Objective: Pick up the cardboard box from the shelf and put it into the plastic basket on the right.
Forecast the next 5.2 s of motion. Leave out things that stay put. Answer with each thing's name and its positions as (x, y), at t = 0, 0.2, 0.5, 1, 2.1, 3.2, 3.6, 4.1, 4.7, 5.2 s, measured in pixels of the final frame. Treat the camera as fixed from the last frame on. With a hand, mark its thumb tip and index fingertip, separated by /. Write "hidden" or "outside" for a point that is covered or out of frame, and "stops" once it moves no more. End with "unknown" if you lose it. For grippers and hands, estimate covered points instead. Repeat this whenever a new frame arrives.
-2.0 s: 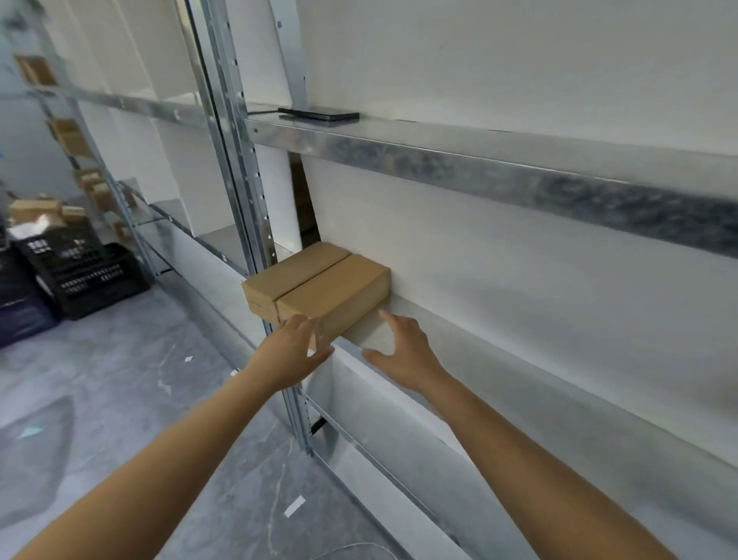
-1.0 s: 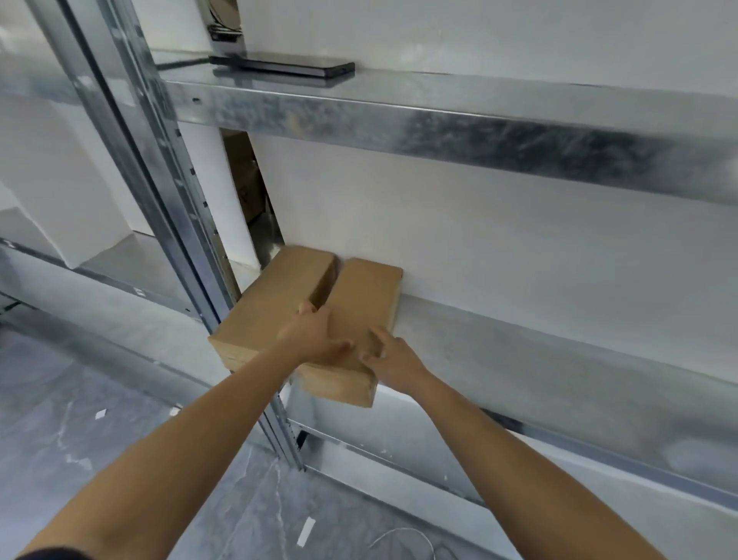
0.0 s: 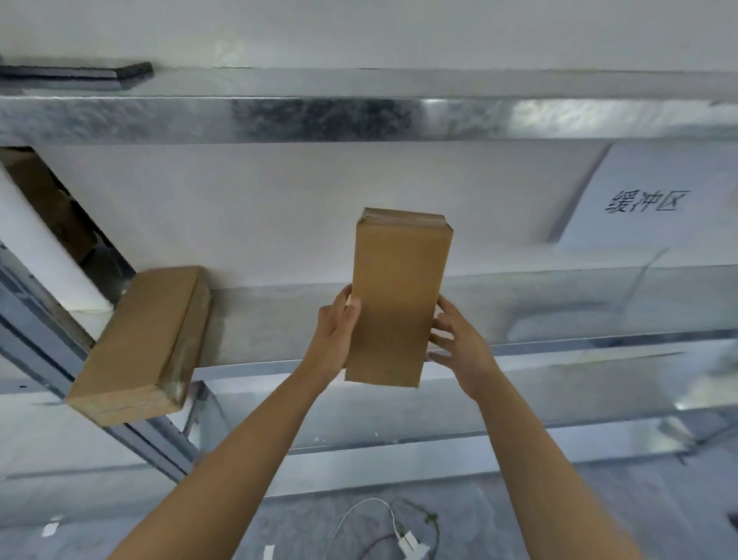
cardboard box with green note and small sticker: (395, 298) (460, 295) (582, 330) outside outside outside outside outside outside outside
left hand: (355, 291)/(359, 280) (400, 290)/(413, 288) (485, 300)/(520, 325) outside outside outside outside outside outside outside
right hand: (438, 302)/(428, 292) (505, 308)/(488, 307) (635, 349)/(622, 355) outside outside outside outside outside outside outside

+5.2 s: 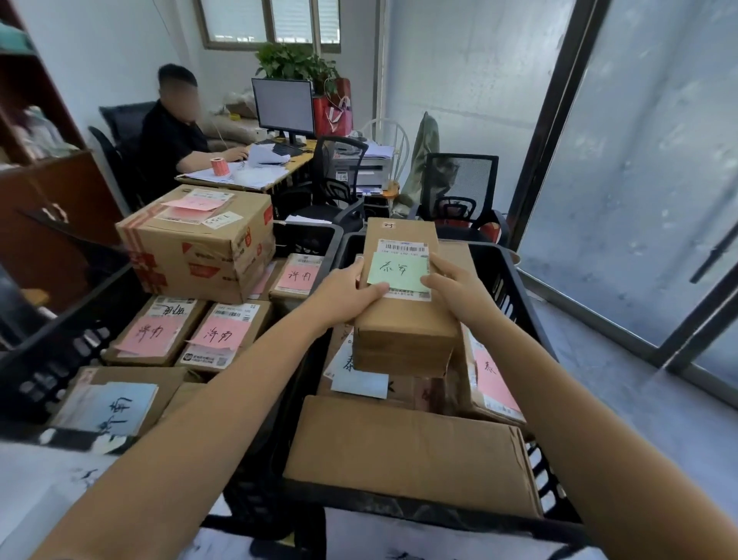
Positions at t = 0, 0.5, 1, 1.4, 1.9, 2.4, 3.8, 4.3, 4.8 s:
cardboard box with green note and small sticker: (401, 294) (369, 318) (368, 319) (362, 317) (365, 339) stops
left hand: (388, 280)/(366, 252) (353, 302)/(332, 271) (355, 339)/(337, 308) (307, 381)/(280, 330) outside unknown
right hand: (422, 275)/(428, 249) (388, 309)/(399, 275) (381, 336)/(395, 290) (317, 371)/(325, 314) outside unknown

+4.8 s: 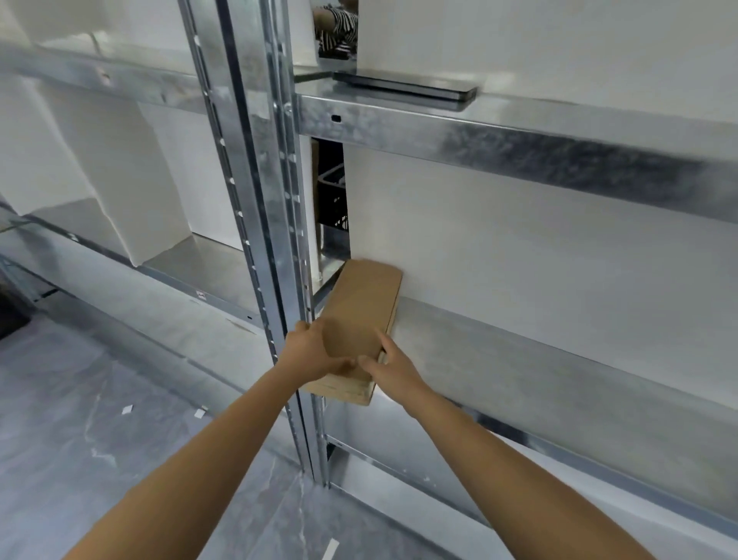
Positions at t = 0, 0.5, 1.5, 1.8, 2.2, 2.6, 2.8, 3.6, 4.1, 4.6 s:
cardboard box with green note and large white label: (355, 328) (401, 334) outside outside hidden hidden hidden hidden hidden hidden
left hand: (356, 362)/(322, 318) (397, 388)/(367, 330) outside unknown
right hand: (359, 355)/(376, 325) (425, 354)/(430, 337) outside unknown

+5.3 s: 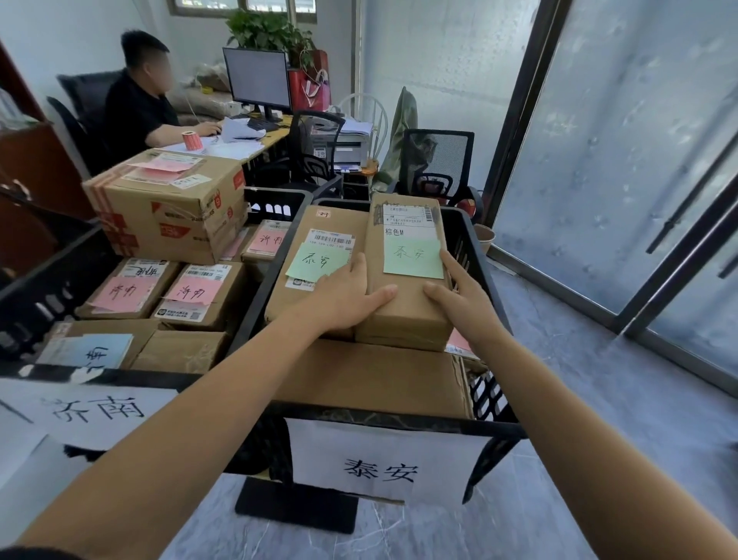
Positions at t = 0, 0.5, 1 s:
left hand: (395, 285)/(362, 246) (385, 290)/(354, 252) (384, 308)/(350, 271)
right hand: (424, 281)/(441, 246) (417, 287)/(436, 251) (410, 299)/(432, 257)

